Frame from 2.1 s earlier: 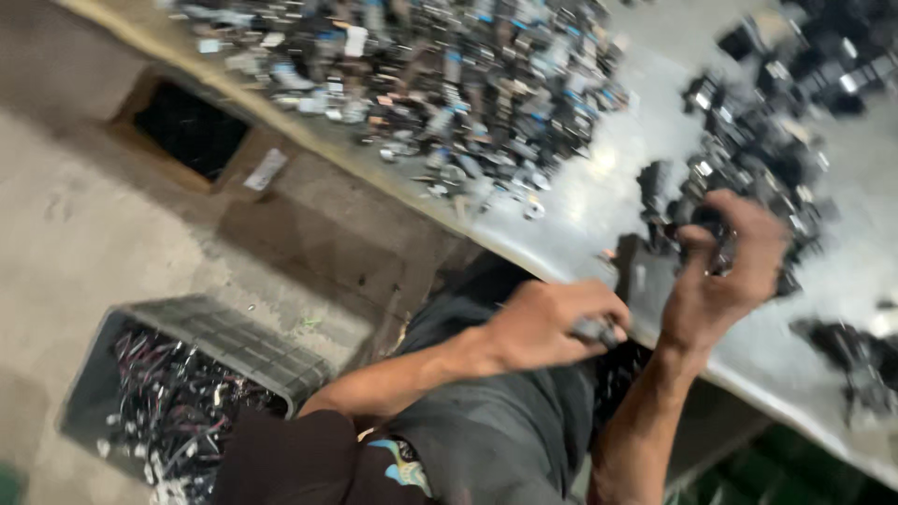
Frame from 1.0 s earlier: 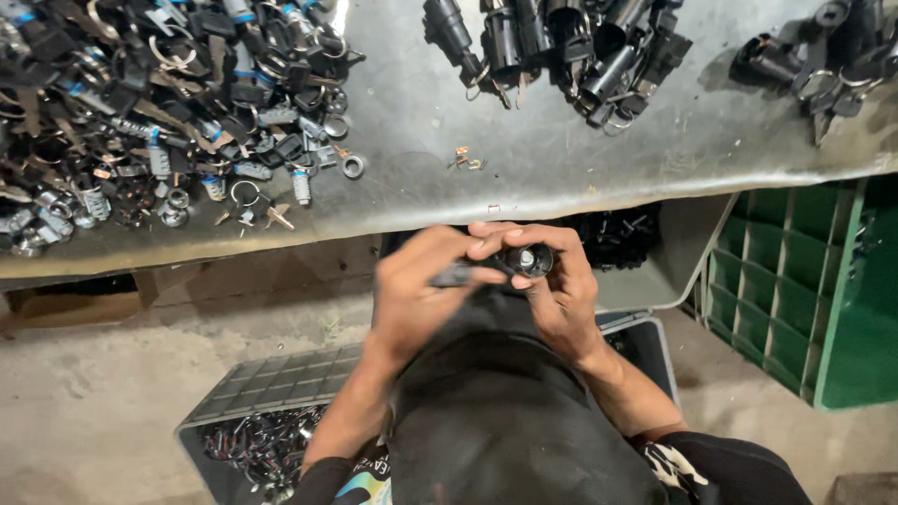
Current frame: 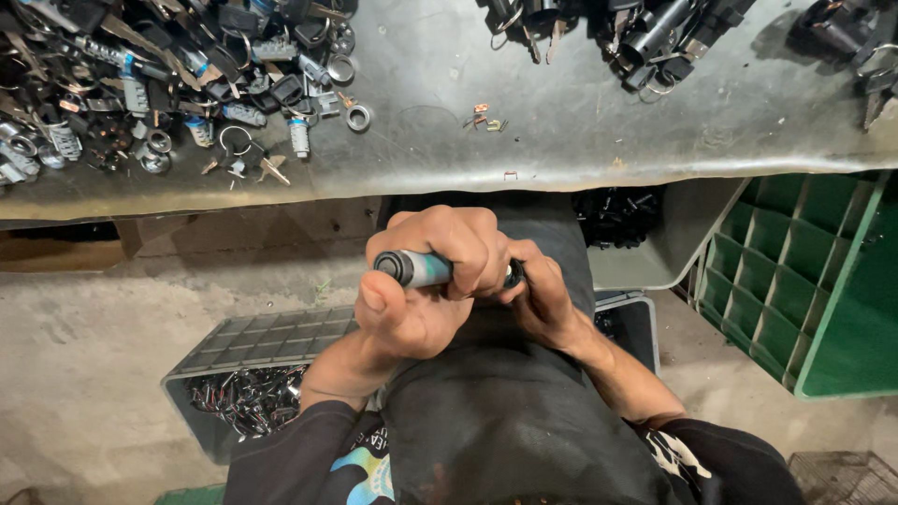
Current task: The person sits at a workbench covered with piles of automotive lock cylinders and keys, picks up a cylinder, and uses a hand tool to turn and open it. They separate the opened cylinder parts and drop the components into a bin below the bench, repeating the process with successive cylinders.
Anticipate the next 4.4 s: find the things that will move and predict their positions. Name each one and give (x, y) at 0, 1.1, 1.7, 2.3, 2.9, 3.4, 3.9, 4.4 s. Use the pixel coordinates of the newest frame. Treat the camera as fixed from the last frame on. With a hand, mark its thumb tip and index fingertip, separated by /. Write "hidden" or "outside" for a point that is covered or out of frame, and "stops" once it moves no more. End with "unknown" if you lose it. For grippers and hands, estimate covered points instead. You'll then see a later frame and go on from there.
gray and teal screwdriver: (428, 269) (437, 251) (383, 297) outside outside (379, 380) (394, 269) (408, 253)
black lock cylinder: (514, 274) (516, 292) (531, 311) (532, 342) (533, 374) (510, 330) (516, 286) (519, 263)
left hand: (358, 287)/(462, 284) (435, 268)/(489, 263) (363, 331)/(444, 308) outside outside (334, 431)/(422, 369) (349, 299)/(436, 270) (359, 280)/(441, 260)
right hand: (503, 273)/(504, 265) (503, 296)/(497, 277) (534, 334)/(514, 302) (540, 382)/(519, 348) (536, 397)/(509, 357) (528, 350)/(490, 323) (521, 308)/(496, 276) (525, 288)/(502, 251)

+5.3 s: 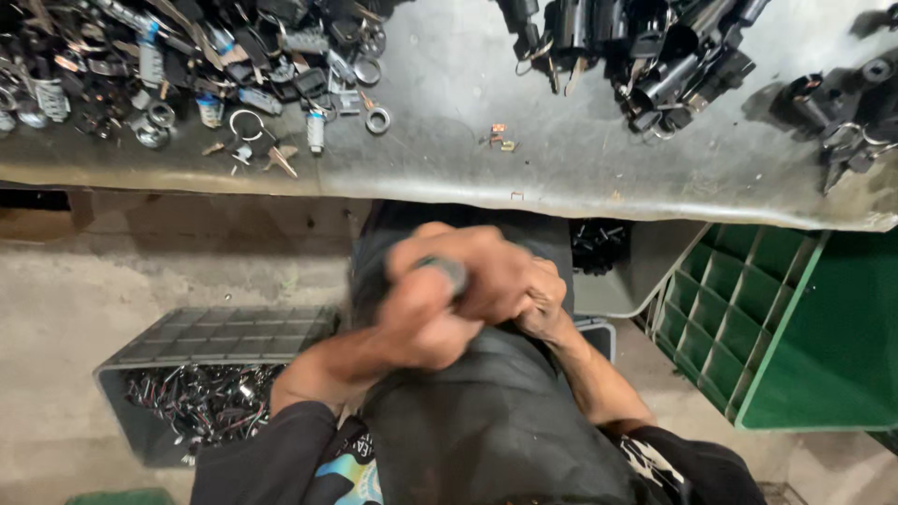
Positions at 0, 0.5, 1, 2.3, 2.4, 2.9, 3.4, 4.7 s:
gray and teal screwdriver: (445, 275) (422, 315) (419, 321) (481, 253) (472, 249) (451, 270) (435, 278) (424, 286)
black lock cylinder: hidden hidden (527, 313) (500, 304) (500, 301) hidden hidden hidden
left hand: (409, 301)/(448, 318) (367, 356)/(432, 340) (382, 344)/(453, 339) (468, 223)/(481, 274) (461, 220)/(475, 271) (421, 265)/(462, 305) (404, 282)/(469, 306) (413, 295)/(465, 307)
right hand: (514, 321)/(490, 278) (508, 320)/(492, 273) (516, 321)/(505, 299) (506, 322)/(493, 286) (509, 320)/(489, 286) (516, 321)/(502, 287) (509, 314)/(501, 290) (494, 312)/(502, 310)

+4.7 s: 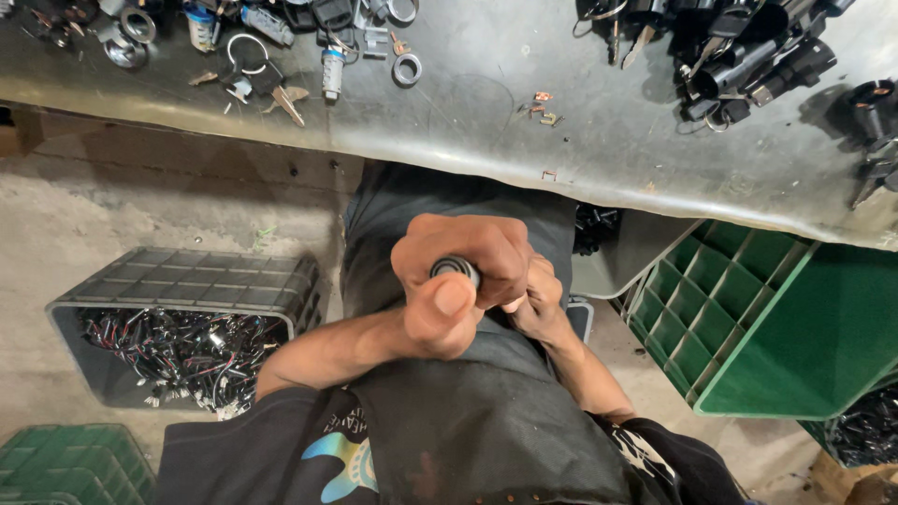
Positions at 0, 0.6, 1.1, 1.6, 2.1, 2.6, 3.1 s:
gray and teal screwdriver: (456, 271) (507, 238) (527, 239) (490, 262) (508, 242) (464, 266) (490, 225)
left hand: (453, 284)/(492, 294) (527, 246)/(520, 287) (545, 255)/(517, 299) (504, 279)/(511, 304) (533, 244)/(514, 301) (451, 271)/(483, 308) (537, 238)/(517, 292)
right hand: (496, 292)/(502, 289) (498, 307)/(497, 283) (491, 312)/(500, 293) (489, 307)/(505, 292) (494, 307)/(517, 288) (499, 317)/(508, 281) (508, 331)/(501, 268)

